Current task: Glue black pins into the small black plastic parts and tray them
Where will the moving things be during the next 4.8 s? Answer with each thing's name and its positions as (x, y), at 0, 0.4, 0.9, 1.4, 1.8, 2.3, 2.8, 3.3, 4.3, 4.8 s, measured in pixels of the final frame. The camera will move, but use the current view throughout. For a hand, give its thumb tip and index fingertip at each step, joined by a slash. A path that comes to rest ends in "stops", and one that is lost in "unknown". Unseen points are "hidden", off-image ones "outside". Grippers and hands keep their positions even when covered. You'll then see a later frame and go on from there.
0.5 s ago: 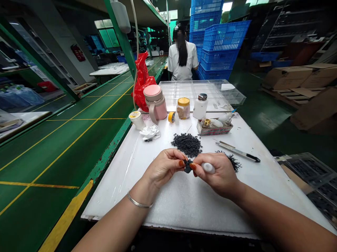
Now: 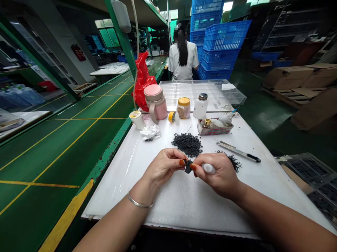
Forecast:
white glue bottle: (209, 169) (207, 169) (207, 168) (208, 165) (209, 165) (209, 173) (208, 191) (211, 159) (209, 159) (206, 156)
small black plastic part: (188, 167) (188, 166) (188, 168) (188, 167) (188, 166) (187, 175) (185, 181) (190, 160) (190, 155) (189, 152)
left hand: (187, 162)/(184, 160) (188, 163)/(185, 160) (189, 164)/(186, 162) (187, 164)/(183, 160) (186, 160)/(185, 159) (185, 168)/(183, 166) (185, 176)/(184, 176) (187, 157)/(187, 152) (190, 160)/(189, 152) (189, 157)/(187, 149)
right hand: (191, 167)/(195, 174) (192, 168)/(195, 173) (192, 168)/(197, 177) (191, 165)/(196, 175) (191, 165)/(195, 175) (189, 175)/(195, 183) (190, 184)/(190, 189) (194, 158)/(196, 168) (192, 158)/(195, 168) (192, 155)/(194, 163)

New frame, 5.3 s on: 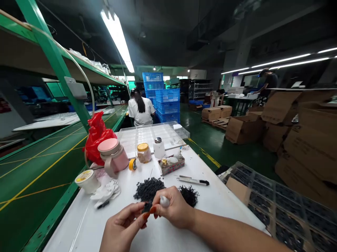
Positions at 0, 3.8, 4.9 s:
white glue bottle: (165, 202) hidden (180, 177)
small black plastic part: (103, 204) hidden (152, 195)
left hand: (148, 213)/(147, 207) (102, 210)/(107, 206) (150, 197)/(152, 188)

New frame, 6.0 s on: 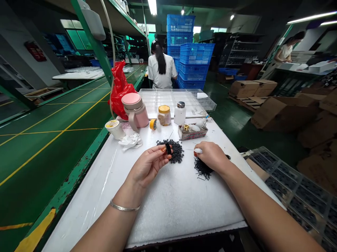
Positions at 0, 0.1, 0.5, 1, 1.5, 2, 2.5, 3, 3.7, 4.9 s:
white glue bottle: (199, 150) (197, 152) (203, 144) (204, 152) (197, 170) (192, 175) (193, 164) (195, 156) (211, 152) (203, 156)
small black plastic part: (168, 148) (168, 148) (170, 150) (180, 157) (181, 158) (180, 158) (179, 155) (179, 155) (179, 157) (178, 160)
left hand: (166, 152)/(169, 147) (166, 152)/(169, 147) (170, 156)/(171, 148) (179, 162)/(181, 155) (180, 163)/(182, 156) (179, 163)/(180, 157) (182, 159)/(180, 154) (180, 158)/(180, 154) (180, 160)/(180, 155) (183, 162)/(183, 159)
right hand: (200, 153)/(197, 155) (200, 154)/(197, 156) (198, 145)/(196, 146) (189, 156)/(188, 155) (188, 163)/(184, 165) (186, 166)/(180, 168) (188, 159)/(184, 160) (184, 156)/(186, 155) (201, 157)/(207, 150) (194, 160)/(197, 155)

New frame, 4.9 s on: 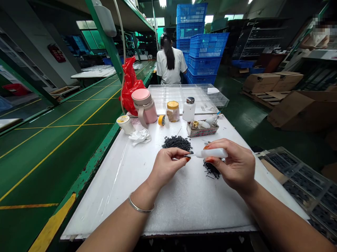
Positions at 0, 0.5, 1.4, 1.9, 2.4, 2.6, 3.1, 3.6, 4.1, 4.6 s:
white glue bottle: (214, 153) (214, 153) (215, 154) (214, 154) (214, 154) (214, 154) (215, 153) (214, 152) (217, 150) (224, 140)
left hand: (192, 159)/(192, 155) (191, 159)/(192, 156) (192, 159)/(192, 155) (192, 159)/(192, 155) (191, 159)/(192, 155) (192, 159)/(192, 155) (192, 159)/(192, 155) (192, 159)/(192, 156) (191, 159)/(192, 156) (187, 154)/(185, 149)
right hand: (204, 157)/(207, 152) (205, 158)/(208, 153) (205, 158)/(208, 153) (206, 159)/(208, 154) (206, 159)/(208, 154) (205, 159)/(208, 154) (206, 157)/(209, 152) (206, 156)/(208, 152) (209, 154)/(211, 150) (208, 145)/(218, 139)

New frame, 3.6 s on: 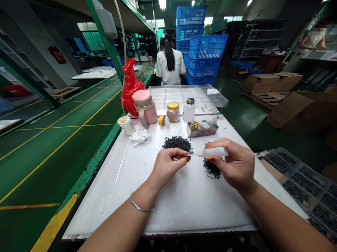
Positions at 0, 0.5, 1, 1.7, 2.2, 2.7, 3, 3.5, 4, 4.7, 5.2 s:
white glue bottle: (214, 152) (217, 150) (224, 141) (206, 166) (208, 152) (208, 152) (208, 154) (208, 158) stops
small black plastic part: (186, 156) (187, 155) (187, 154) (195, 163) (195, 161) (195, 160) (193, 160) (193, 163) (193, 163) (192, 164) (192, 169)
tiny black plastic cap: hidden hidden hidden hidden hidden hidden hidden hidden (166, 153) (178, 153) (191, 162)
left hand: (192, 159)/(192, 156) (192, 159)/(192, 156) (187, 154)/(185, 149) (197, 164)/(194, 161) (187, 154)/(185, 148) (176, 146)/(173, 142) (170, 142)/(168, 139) (163, 150)/(166, 150) (162, 153)/(166, 152) (179, 154)/(179, 151) (193, 162)/(194, 159)
right hand: (206, 156)/(208, 152) (209, 153)/(211, 150) (208, 145)/(217, 140) (194, 159)/(197, 167) (195, 159)/(199, 161) (193, 158)/(198, 162) (193, 159)/(199, 165) (194, 159)/(200, 167) (193, 160)/(200, 167) (192, 162)/(198, 168) (194, 166)/(195, 171)

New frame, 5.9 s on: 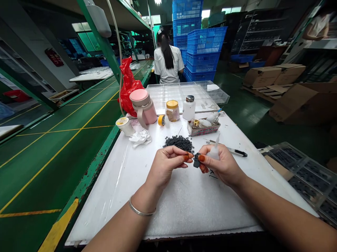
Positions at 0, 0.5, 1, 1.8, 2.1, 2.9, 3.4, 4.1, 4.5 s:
white glue bottle: (213, 153) (215, 154) (215, 156) (215, 160) stops
right hand: (197, 158)/(201, 164) (198, 159)/(201, 164) (198, 160)/(201, 166) (196, 164)/(201, 171) (195, 166)/(200, 171) (193, 165)/(202, 171) stops

